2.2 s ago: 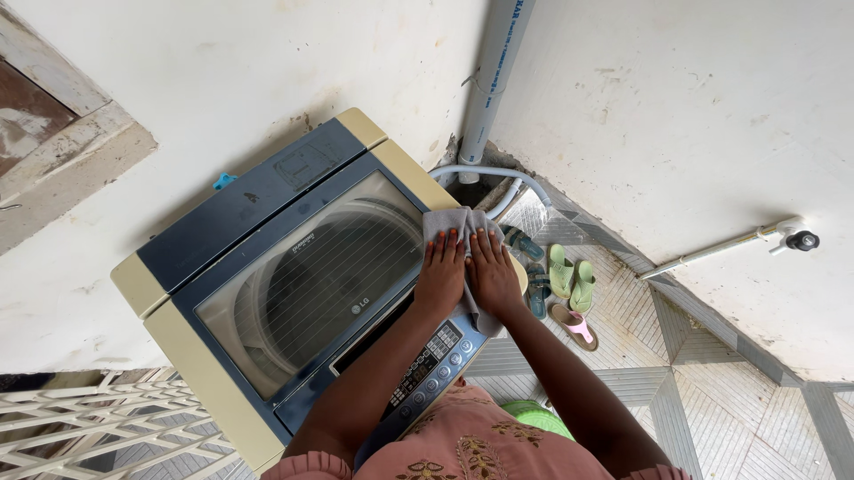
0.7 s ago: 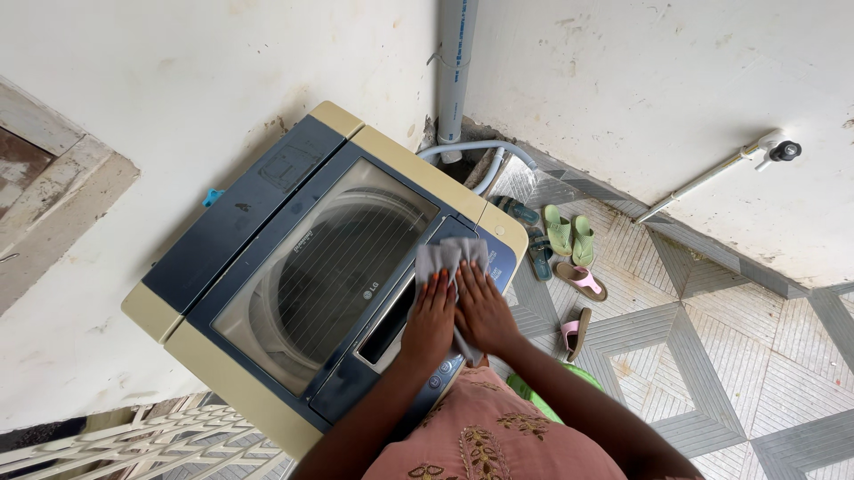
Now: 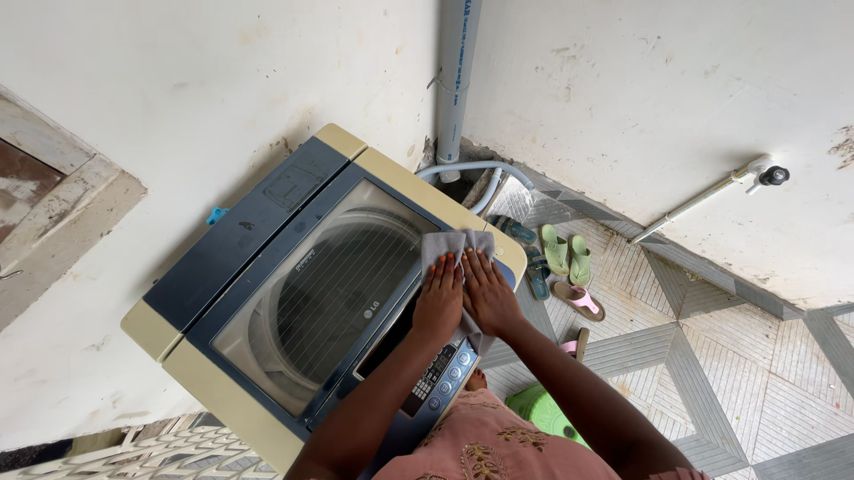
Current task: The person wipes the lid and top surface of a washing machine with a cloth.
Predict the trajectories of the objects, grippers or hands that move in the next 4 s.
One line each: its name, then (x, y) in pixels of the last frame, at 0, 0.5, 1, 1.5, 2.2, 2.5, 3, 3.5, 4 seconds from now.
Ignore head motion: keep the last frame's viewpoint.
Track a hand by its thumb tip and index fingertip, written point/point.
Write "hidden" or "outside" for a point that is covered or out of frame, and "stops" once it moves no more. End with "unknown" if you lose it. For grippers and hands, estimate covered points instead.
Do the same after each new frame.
grey cloth: (460, 271) (459, 267) (445, 339) (461, 275) (473, 282) (472, 299) (450, 338) (437, 356) (469, 320)
left hand: (457, 288)/(456, 263) (456, 279)/(452, 255) (450, 373)/(446, 345) (463, 297)/(458, 274) (477, 306)/(471, 281) (473, 326)/(470, 303) (451, 376)/(451, 352) (438, 400)/(439, 374) (470, 357)/(469, 334)
right hand: (460, 293)/(465, 257) (460, 281)/(466, 247) (449, 374)/(455, 333) (464, 297)/(467, 261) (476, 306)/(481, 267) (475, 324)/(479, 285) (454, 373)/(458, 329) (441, 397)/(443, 351) (477, 344)/(475, 310)

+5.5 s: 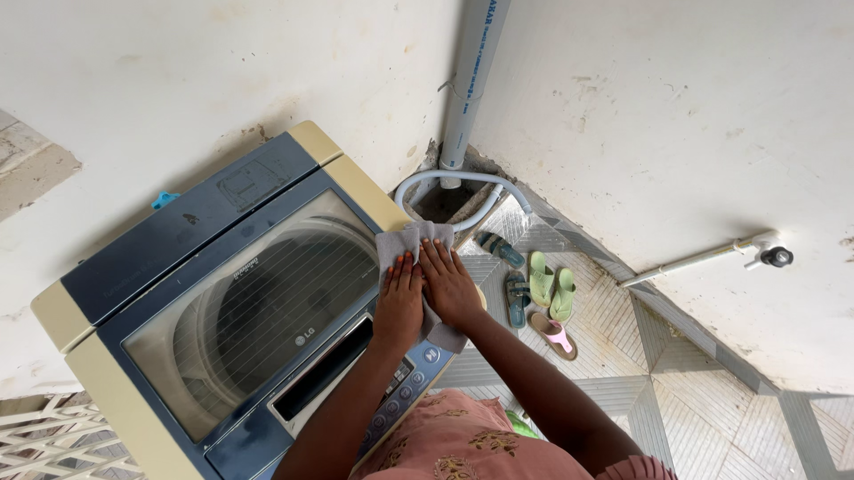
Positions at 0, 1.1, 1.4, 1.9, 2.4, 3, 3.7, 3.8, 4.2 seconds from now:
grey cloth: (419, 271) (338, 403) (294, 423) (218, 427) (258, 422) (337, 373) (321, 374) (309, 384) (313, 403)
left hand: (417, 285)/(415, 262) (334, 445)/(336, 413) (292, 466)/(294, 431) (216, 445)/(211, 411) (297, 470)/(287, 414) (361, 408)/(364, 366) (351, 421)/(350, 379) (352, 426)/(349, 384) (337, 462)/(323, 406)
right hand: (423, 279)/(422, 245) (335, 440)/(350, 393) (292, 463)/(304, 410) (203, 470)/(208, 417) outside outside (262, 473)/(266, 444) (281, 407)/(292, 366) (318, 412)/(332, 368)

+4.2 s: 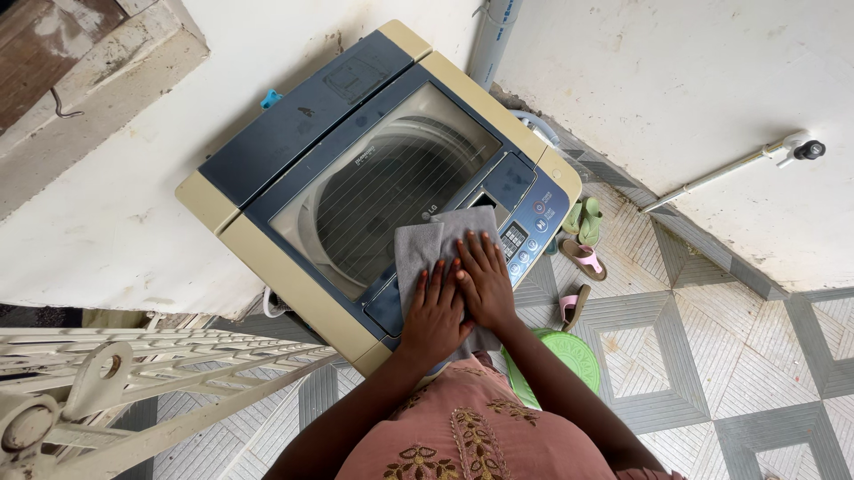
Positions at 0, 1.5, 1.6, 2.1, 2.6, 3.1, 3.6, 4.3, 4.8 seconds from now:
grey cloth: (448, 269) (499, 221) (503, 213) (509, 185) (505, 186) (486, 223) (475, 247) (488, 209) (470, 245)
left hand: (472, 319)/(458, 271) (516, 259)/(501, 218) (521, 249)/(508, 209) (530, 213)/(521, 182) (519, 219)/(510, 187) (504, 262)/(494, 228) (493, 291)/(472, 277) (506, 221)/(500, 196) (488, 266)/(485, 241)
right hand: (460, 271)/(461, 240) (513, 222)/(516, 197) (517, 214)/(522, 189) (527, 181)/(531, 166) (527, 192)/(518, 167) (499, 232)/(490, 205) (493, 257)/(504, 225) (507, 206)/(508, 182) (487, 243)/(485, 219)

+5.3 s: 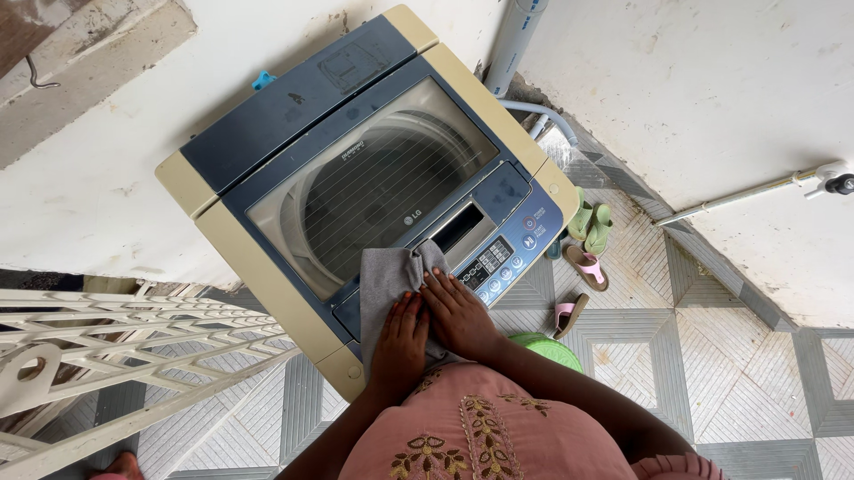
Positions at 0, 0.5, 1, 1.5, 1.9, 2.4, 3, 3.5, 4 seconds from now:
grey cloth: (404, 299) (361, 307) (330, 295) (302, 259) (267, 210) (252, 166) (298, 127) (367, 88) (414, 89)
left hand: (425, 329)/(425, 307) (378, 328)/(377, 302) (346, 311)/(341, 285) (314, 265)/(299, 239) (277, 216)/(257, 195) (261, 167)/(241, 150) (303, 118)/(280, 105) (371, 83)/(352, 65) (416, 80)/(406, 64)
right hand: (429, 314)/(423, 285) (376, 317)/(369, 279) (343, 305)/(340, 267) (311, 267)/(305, 231) (277, 215)/(266, 183) (259, 165)/(252, 134) (308, 115)/(303, 87) (372, 80)/(368, 55) (420, 79)/(427, 54)

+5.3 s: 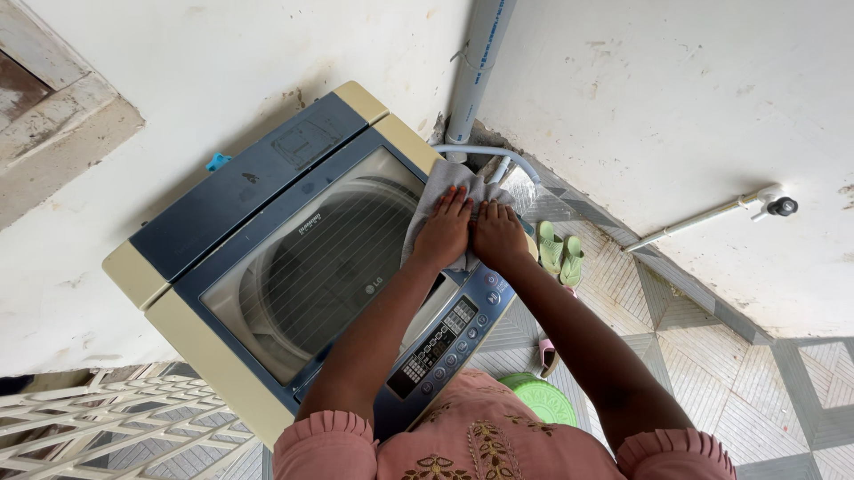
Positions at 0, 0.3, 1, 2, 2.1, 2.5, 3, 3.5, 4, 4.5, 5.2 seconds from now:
grey cloth: (463, 209) (480, 235) (476, 250) (465, 290) (468, 278) (478, 247) (478, 244) (464, 286) (451, 315) (464, 307) (460, 309)
left hand: (464, 220)/(468, 198) (485, 251)/(489, 226) (486, 249)/(491, 225) (470, 303)/(470, 276) (475, 289)/(475, 264) (484, 252)/(485, 226) (482, 249)/(482, 225) (469, 299)/(470, 271) (460, 339)/(460, 309) (476, 323)/(475, 295) (469, 333)/(469, 304)
right hand: (473, 222)/(486, 201) (496, 254)/(504, 229) (498, 238)/(504, 223) (480, 292)/(481, 264) (485, 277)/(485, 251) (494, 240)/(494, 216) (490, 241)/(491, 217) (477, 289)/(479, 263) (468, 330)/(470, 302) (482, 311)/(483, 284) (479, 322)/(478, 297)

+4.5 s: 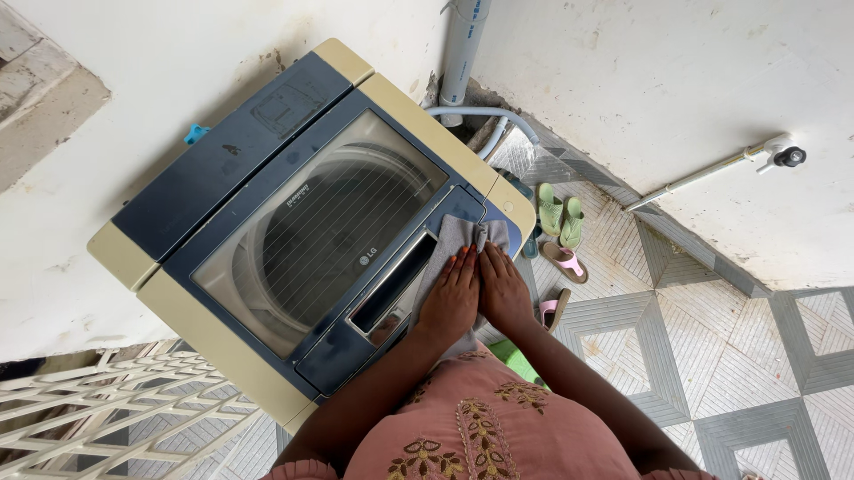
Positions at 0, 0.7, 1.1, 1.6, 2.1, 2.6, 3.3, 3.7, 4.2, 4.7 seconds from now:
grey cloth: (463, 273) (459, 275) (448, 306) (446, 297) (456, 248) (462, 212) (444, 251) (421, 287) (389, 311) (376, 331)
left hand: (475, 289)/(474, 261) (469, 299)/(468, 270) (456, 333)/(453, 306) (455, 324)/(455, 297) (464, 250)/(464, 221) (469, 206)/(466, 183) (448, 258)/(445, 234) (425, 299)/(421, 271) (391, 333)/(387, 303) (377, 342)/(374, 311)
right hand: (481, 277)/(482, 249) (478, 288)/(477, 263) (467, 321)/(465, 296) (466, 313)/(466, 284) (472, 241)/(473, 211) (472, 198)/(474, 172) (453, 242)/(454, 216) (428, 282)/(430, 249) (394, 317)/(394, 283) (378, 325)/(380, 290)

